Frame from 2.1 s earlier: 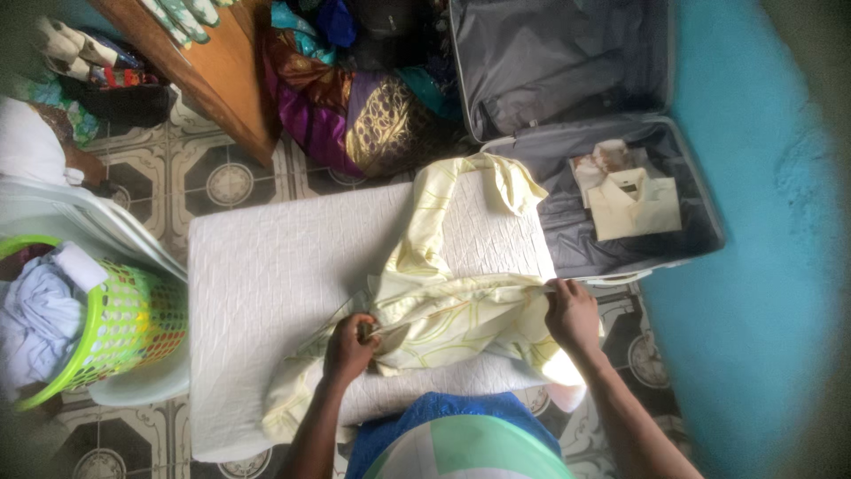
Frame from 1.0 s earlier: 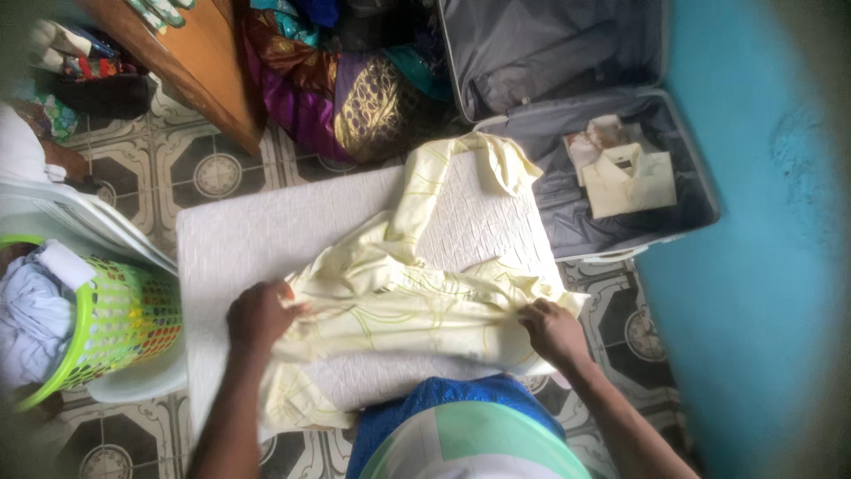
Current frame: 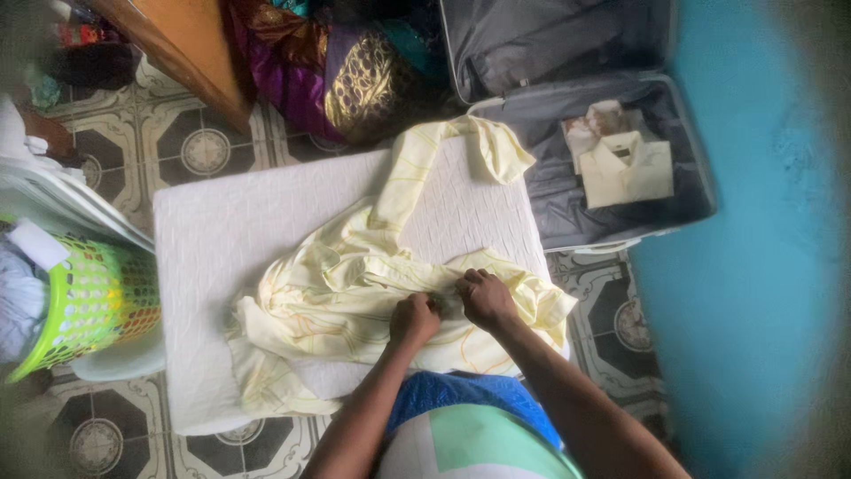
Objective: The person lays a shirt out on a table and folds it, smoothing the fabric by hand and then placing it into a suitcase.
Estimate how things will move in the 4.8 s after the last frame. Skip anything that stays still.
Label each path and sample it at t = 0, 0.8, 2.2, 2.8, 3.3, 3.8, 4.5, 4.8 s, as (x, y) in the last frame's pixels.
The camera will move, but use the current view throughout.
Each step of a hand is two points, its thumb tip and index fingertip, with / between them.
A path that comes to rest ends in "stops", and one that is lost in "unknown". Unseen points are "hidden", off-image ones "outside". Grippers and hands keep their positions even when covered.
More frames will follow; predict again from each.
pale yellow patterned long-sleeved shirt: (406, 282) (423, 274) (442, 323) (488, 317) (507, 317) (488, 310) (455, 275) (448, 287)
left hand: (437, 304)/(430, 304) (439, 301)/(432, 302) (442, 268)/(427, 244) (480, 252)/(468, 235) (489, 253)/(470, 225) (463, 245)/(467, 234) (422, 234)/(409, 207) (395, 233)/(386, 215)
right hand: (464, 289)/(459, 288) (480, 258)/(476, 263) (457, 269)/(455, 257) (496, 264)/(494, 246) (497, 243)/(491, 240) (489, 244)/(486, 246) (467, 285)/(476, 275) (502, 288)/(499, 276)

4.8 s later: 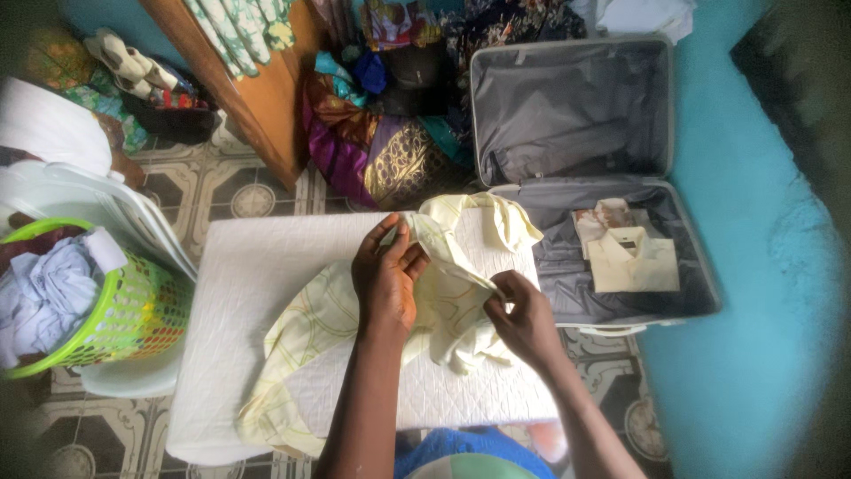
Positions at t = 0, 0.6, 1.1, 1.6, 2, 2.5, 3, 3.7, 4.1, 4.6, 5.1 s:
pale yellow patterned long-sleeved shirt: (441, 290) (434, 291) (445, 296) (440, 289) (437, 309) (422, 315) (411, 294) (418, 314) (417, 312) (418, 308) (416, 299)
left hand: (403, 231)/(397, 219) (411, 232)/(408, 218) (434, 291)/(431, 271) (443, 330)/(448, 308) (405, 323)/(396, 318) (363, 323)/(359, 317) (450, 309)/(432, 312) (395, 299)/(384, 285) (399, 350)/(398, 332) (386, 308)/(391, 291) (428, 332)/(426, 330)
right hand: (490, 302)/(489, 291) (445, 281)/(454, 265) (527, 281)/(510, 279) (534, 348)/(536, 320) (545, 376)/(540, 342) (500, 402)/(485, 376) (505, 393)/(484, 382) (505, 378)/(486, 341) (477, 383)/(469, 345) (481, 382)/(473, 361) (448, 316)/(447, 311)

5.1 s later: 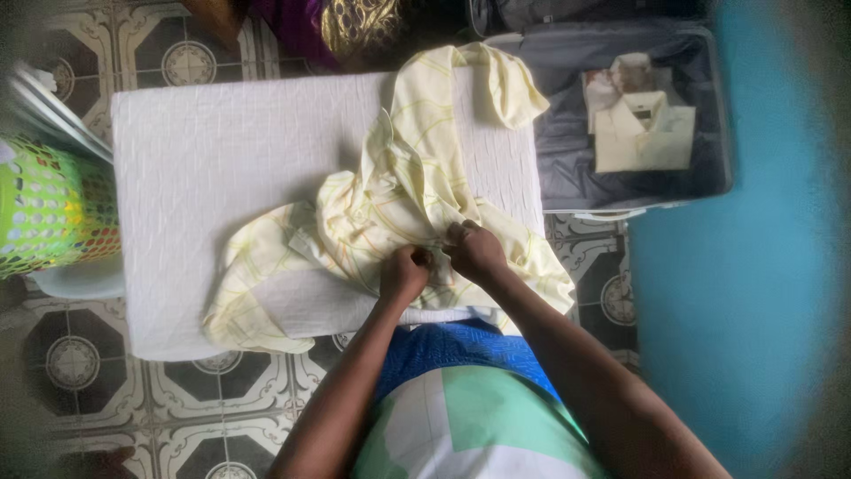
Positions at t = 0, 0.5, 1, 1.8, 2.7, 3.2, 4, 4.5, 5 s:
pale yellow patterned long-sleeved shirt: (412, 224) (410, 220) (414, 215) (465, 238) (465, 235) (465, 241) (457, 250) (465, 250) (459, 256)
left hand: (426, 257)/(424, 256) (428, 257)/(422, 258) (442, 249)/(434, 251) (461, 207)/(457, 200) (464, 183)/(442, 156) (467, 188)/(452, 162) (456, 185)/(455, 171) (469, 192)/(449, 159) (460, 195)/(453, 169)
right hand: (448, 242)/(447, 236) (455, 244)/(457, 239) (482, 238)/(476, 231) (496, 197)/(485, 202) (491, 184)/(475, 182) (479, 204)/(477, 192) (473, 211)/(476, 188) (479, 202)/(475, 195) (466, 239)/(476, 197)

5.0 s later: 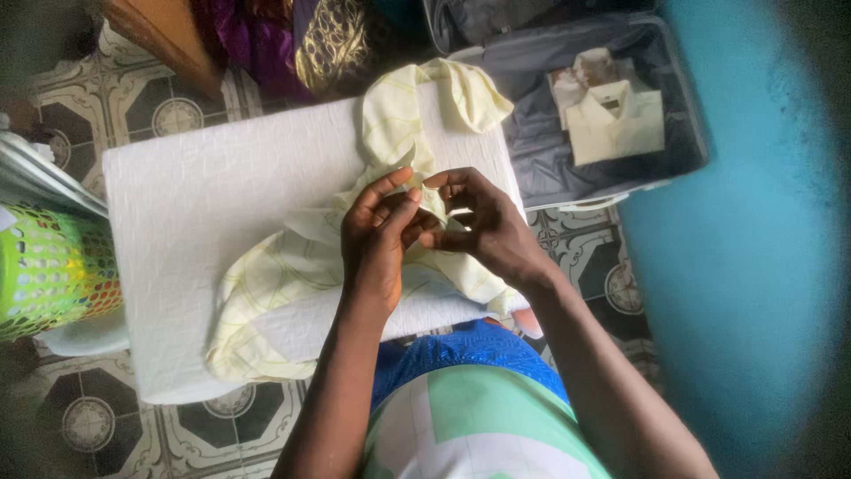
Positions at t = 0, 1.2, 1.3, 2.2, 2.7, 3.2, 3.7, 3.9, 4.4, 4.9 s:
pale yellow patterned long-sleeved shirt: (425, 253) (423, 247) (426, 247) (407, 237) (415, 237) (419, 237) (420, 238) (438, 246) (415, 241) (432, 244)
left hand: (416, 195)/(409, 173) (387, 244)/(382, 226) (388, 232)/(381, 220) (346, 208)/(335, 189) (401, 246)/(392, 238) (403, 247)/(400, 243) (402, 231)/(393, 221) (440, 212)/(414, 199) (403, 206)/(385, 205) (421, 223)/(412, 218)
right hand: (428, 235)/(432, 195) (540, 319)/(524, 315) (539, 321)/(523, 317) (484, 303)/(474, 294) (485, 304)/(476, 292) (481, 301)/(472, 293) (483, 301)/(470, 289) stops

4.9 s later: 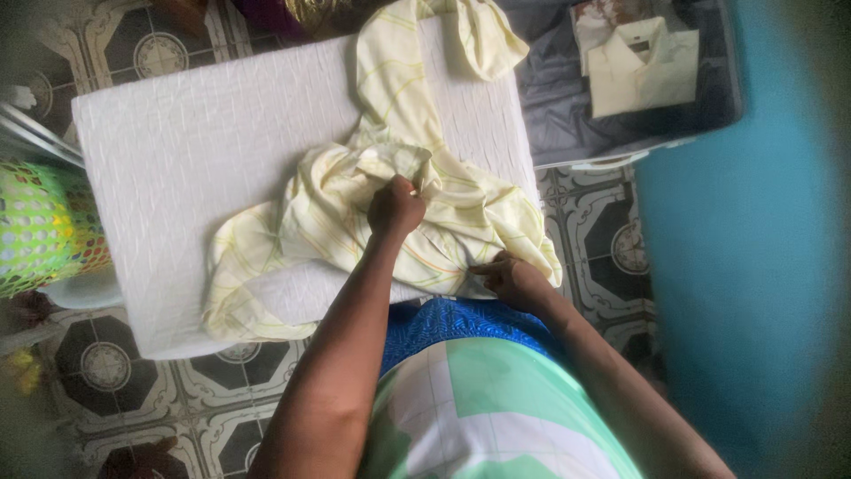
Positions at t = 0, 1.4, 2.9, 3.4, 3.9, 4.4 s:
pale yellow patterned long-sleeved shirt: (432, 216) (412, 191) (388, 187) (374, 172) (379, 168) (409, 189)
left hand: (421, 193)/(411, 186) (429, 242)/(424, 207) (374, 213)/(374, 202) (389, 201)/(386, 198) (393, 202)/(391, 194) (373, 88)/(375, 90)
right hand: (488, 284)/(472, 269) (510, 258)/(503, 250) (419, 208)/(413, 204) (388, 203)/(400, 186) (403, 191)/(406, 188) (399, 87)/(394, 91)

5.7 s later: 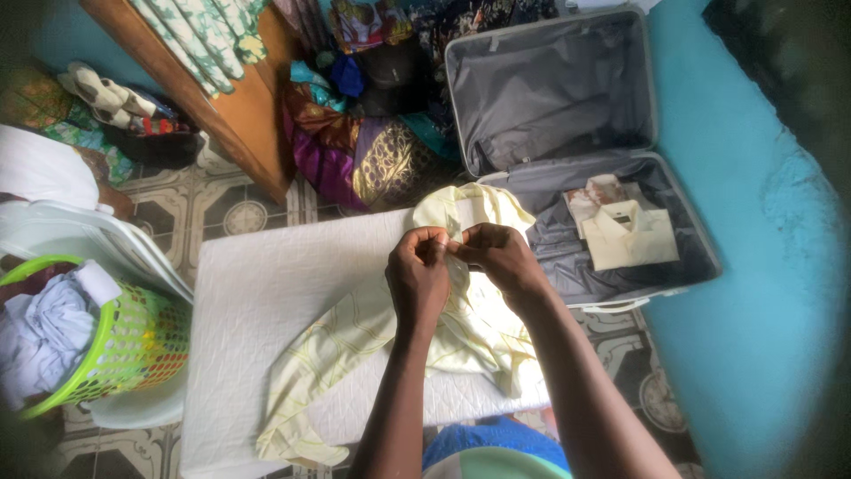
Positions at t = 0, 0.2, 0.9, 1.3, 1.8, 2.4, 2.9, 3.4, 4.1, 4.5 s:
pale yellow patterned long-sleeved shirt: (459, 299) (460, 302) (466, 302) (466, 305) (466, 309) (457, 309) (465, 311) (463, 312) stops
left hand: (443, 234)/(442, 239) (444, 235)/(443, 238) (448, 233)/(447, 231) (450, 228)/(448, 226) (448, 237)/(428, 219) (441, 235)/(420, 222) (461, 233)/(444, 222) (444, 236)/(438, 218) (457, 239)/(433, 220) (475, 249)/(448, 248)
right hand: (452, 248)/(459, 251) (464, 245)/(460, 245) (477, 235)/(468, 238) (477, 229)/(468, 231) (458, 236)/(458, 237) (466, 245)/(454, 231) (460, 249)/(465, 237) (462, 244)/(461, 235) (475, 233)/(466, 236) (480, 236)/(470, 239)

